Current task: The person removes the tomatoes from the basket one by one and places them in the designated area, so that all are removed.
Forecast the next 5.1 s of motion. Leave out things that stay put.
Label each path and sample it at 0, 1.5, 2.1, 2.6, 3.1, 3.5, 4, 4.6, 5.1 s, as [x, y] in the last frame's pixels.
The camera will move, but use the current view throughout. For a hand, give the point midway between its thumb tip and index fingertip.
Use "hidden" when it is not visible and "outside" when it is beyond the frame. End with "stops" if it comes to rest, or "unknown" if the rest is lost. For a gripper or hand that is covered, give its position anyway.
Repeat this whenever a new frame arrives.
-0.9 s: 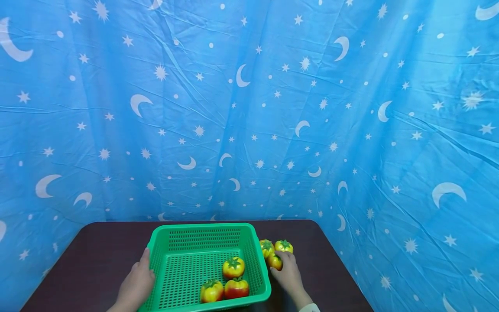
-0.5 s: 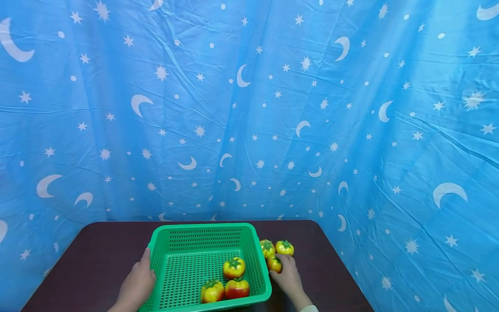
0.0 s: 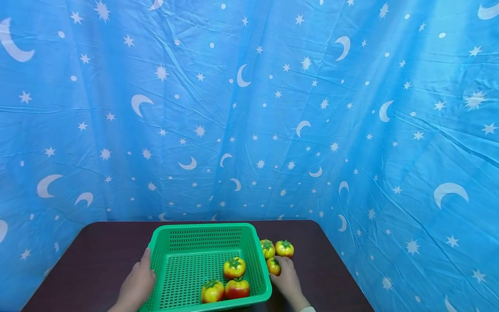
right hand: [266, 267] [271, 246] [249, 232] [224, 233] [208, 245] [197, 251] [187, 258] [184, 264] [181, 276]

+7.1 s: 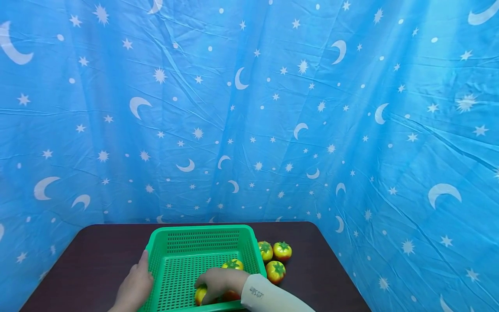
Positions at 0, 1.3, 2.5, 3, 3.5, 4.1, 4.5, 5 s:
yellow-red tomato: [203, 296] [217, 270] [247, 245] [260, 243] [267, 248] [275, 261] [276, 267] [276, 274]
right hand: [190, 297] [204, 270] [236, 244] [249, 242] [257, 246] [265, 260] [265, 266] [265, 271]

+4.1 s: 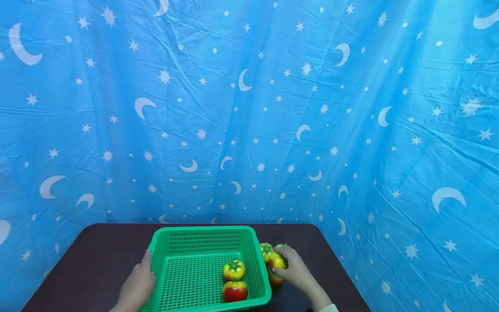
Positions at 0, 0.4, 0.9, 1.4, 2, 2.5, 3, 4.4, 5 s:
yellow-red tomato: [277, 263] [277, 268] [277, 275] [278, 280] [277, 288] [276, 294] stops
right hand: [267, 261] [267, 268] [267, 273] [267, 279] [266, 289] [265, 295] stops

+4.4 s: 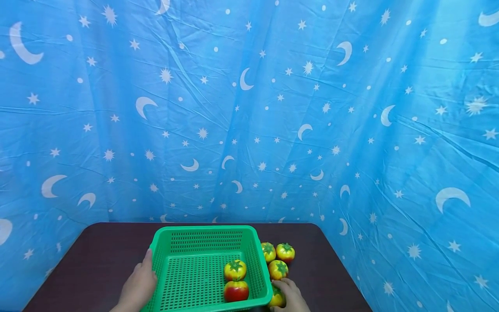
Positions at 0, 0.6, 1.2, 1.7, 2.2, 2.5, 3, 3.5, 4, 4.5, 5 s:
right hand: [265, 297] [265, 295] [269, 267] [243, 247] [227, 249] [221, 250] stops

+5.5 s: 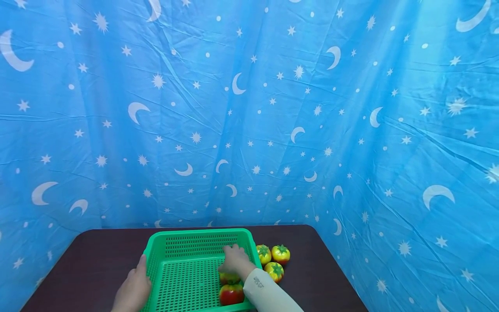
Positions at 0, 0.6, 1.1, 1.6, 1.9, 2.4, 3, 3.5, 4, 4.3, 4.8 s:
yellow-red tomato: [228, 277] [228, 277] [228, 276] [227, 271] [226, 260] [228, 253] [239, 244] [258, 243] [274, 247] [284, 252] [293, 262]
right hand: [215, 261] [217, 274] [216, 280] [214, 269] [214, 260] [217, 253] [227, 245] [247, 241] [263, 245] [273, 251] [283, 260]

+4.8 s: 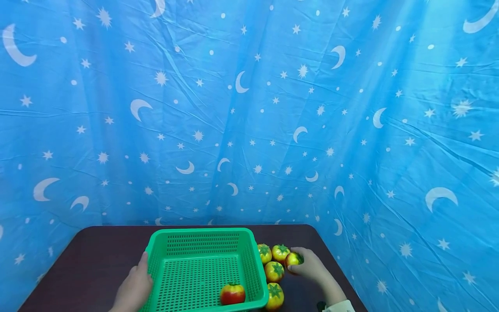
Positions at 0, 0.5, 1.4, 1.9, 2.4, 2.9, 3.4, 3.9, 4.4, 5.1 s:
yellow-red tomato: [295, 262] [295, 272] [294, 282] [293, 284] stops
right hand: [284, 260] [286, 272] [286, 283] [284, 287] [283, 290] [281, 287] [280, 284] [281, 283] [282, 275] [270, 255]

